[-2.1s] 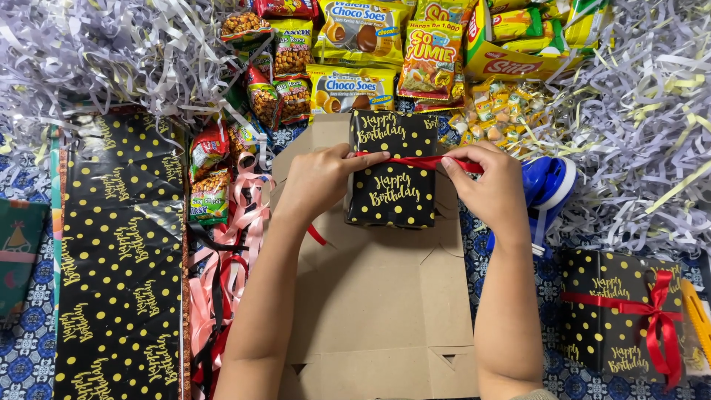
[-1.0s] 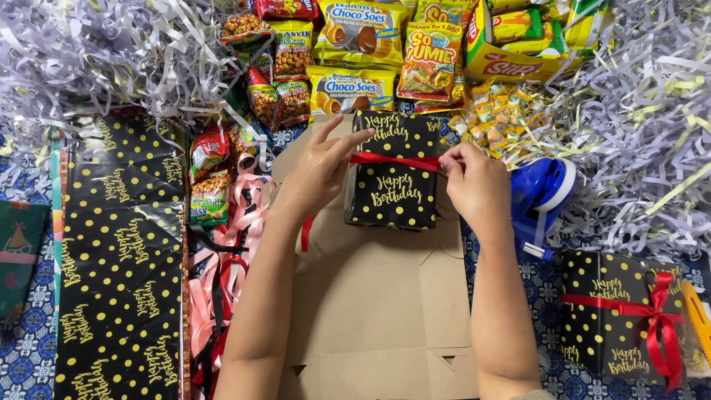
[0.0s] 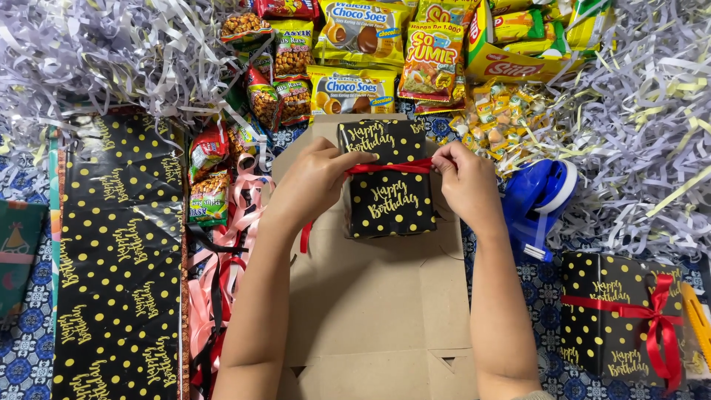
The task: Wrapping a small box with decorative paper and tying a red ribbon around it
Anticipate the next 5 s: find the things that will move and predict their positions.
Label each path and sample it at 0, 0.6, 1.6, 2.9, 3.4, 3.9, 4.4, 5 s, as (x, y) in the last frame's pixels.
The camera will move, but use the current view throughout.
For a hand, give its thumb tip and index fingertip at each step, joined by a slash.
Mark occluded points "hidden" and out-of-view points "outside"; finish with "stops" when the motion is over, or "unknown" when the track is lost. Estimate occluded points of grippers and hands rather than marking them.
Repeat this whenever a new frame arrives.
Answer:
left hand: (344, 168)/(370, 158) (350, 163)/(339, 162) (352, 174)/(388, 177) (349, 177)/(389, 168) (333, 173)/(329, 168) (334, 181)/(333, 162) (326, 177)/(327, 185) (369, 171)/(373, 165)
right hand: (434, 155)/(434, 162) (431, 158)/(431, 165) (435, 165)/(434, 164) (402, 164)/(404, 161) stops

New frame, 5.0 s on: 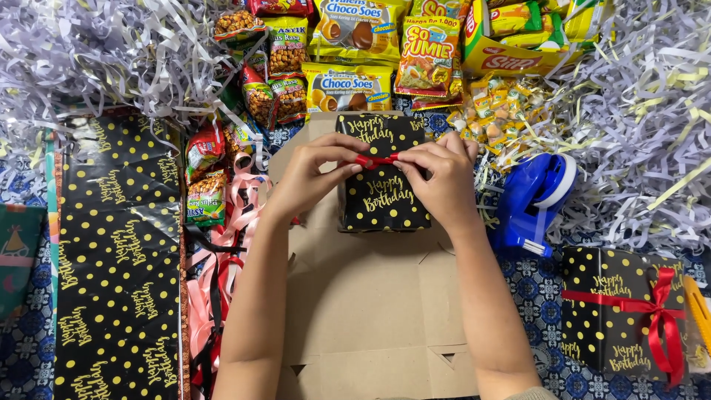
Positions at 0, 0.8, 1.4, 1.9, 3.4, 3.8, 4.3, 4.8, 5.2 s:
red satin ribbon: (383, 161) (388, 166) (390, 163) (390, 157) (393, 160) (396, 162) (398, 158) (389, 163) (391, 166)
left hand: (363, 169)/(367, 163) (370, 172)/(369, 180) (379, 155)/(381, 153) (384, 159)/(386, 151) (385, 157)/(390, 152) (382, 161)/(392, 160) (392, 164)/(386, 150) (374, 148)/(374, 135) (374, 157)/(375, 146)

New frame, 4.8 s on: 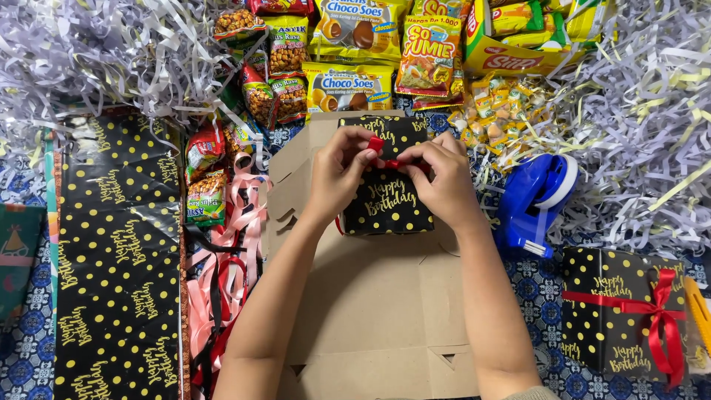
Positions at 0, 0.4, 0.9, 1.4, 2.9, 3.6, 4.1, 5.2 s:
left hand: (375, 149)/(375, 136) (374, 158)/(375, 147) (383, 161)/(387, 148) (386, 170)/(394, 159) (387, 166)/(398, 163) (385, 170)/(386, 167) (351, 165)/(355, 162) (372, 175)/(372, 161)
right hand: (404, 164)/(402, 158) (406, 163)/(407, 164) (402, 163)/(419, 154) (401, 166)/(401, 154) (403, 159)/(399, 152) (406, 159)/(404, 161) (424, 150)/(426, 151) (399, 179)/(397, 169)

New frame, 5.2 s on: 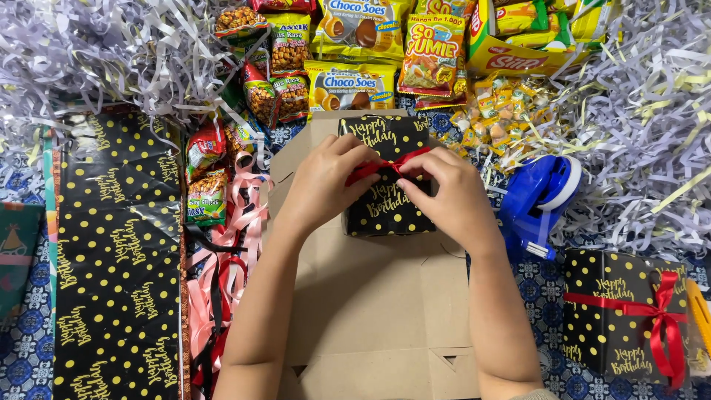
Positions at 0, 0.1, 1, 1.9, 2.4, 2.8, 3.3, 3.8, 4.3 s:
left hand: (375, 176)/(375, 162) (373, 169)/(373, 164) (375, 164)/(369, 126) (374, 176)/(378, 165) (375, 166)/(376, 149) (370, 170)/(368, 169) (376, 161)/(377, 165) (383, 167)/(387, 159) (379, 170)/(409, 158)
right hand: (403, 181)/(401, 170) (408, 182)/(402, 174) (397, 176)/(398, 160) (394, 172)/(397, 152) (402, 171)/(393, 163) (404, 173)/(388, 167) (392, 185)/(398, 174) (396, 194)/(397, 179) (396, 196)/(402, 197)

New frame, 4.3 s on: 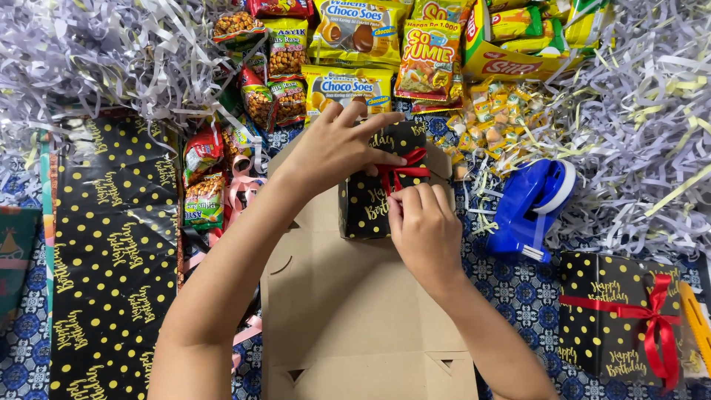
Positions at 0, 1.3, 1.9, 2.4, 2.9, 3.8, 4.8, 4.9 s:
left hand: (375, 174)/(405, 162) (350, 167)/(353, 152) (372, 167)/(388, 159) (384, 171)/(400, 159) (384, 172)/(399, 157) (379, 169)/(401, 151) (345, 175)/(327, 134) (345, 172)/(329, 138)
right hand: (393, 200)/(398, 201) (420, 172)/(417, 164) (397, 194)/(397, 180) (403, 197)/(395, 184) (404, 192)/(407, 189) (406, 202)/(409, 199) (427, 178)/(429, 165) (428, 177)/(430, 160)

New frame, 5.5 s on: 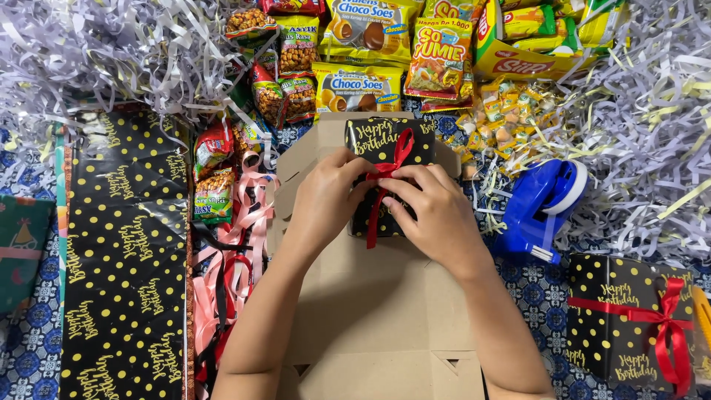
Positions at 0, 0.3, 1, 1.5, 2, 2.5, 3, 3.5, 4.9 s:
red satin ribbon: (391, 170) (391, 170) (388, 167) (385, 168) (386, 167) (397, 166) (398, 165) (397, 168) (406, 168)
left hand: (368, 184)/(372, 173) (373, 175)/(375, 171) (376, 175)/(378, 168) (367, 170)/(369, 168) (359, 170)/(363, 168) (371, 171)/(381, 168) (375, 167)/(370, 163) (368, 166)/(365, 162) (390, 179)/(405, 165)
right hand: (388, 199)/(385, 185) (387, 190)/(394, 186) (394, 188)/(390, 167) (392, 188)/(389, 165) (390, 189)/(390, 165) (407, 187)/(406, 158) (421, 189)/(418, 174) (418, 186)/(416, 165) (414, 205)/(415, 192)

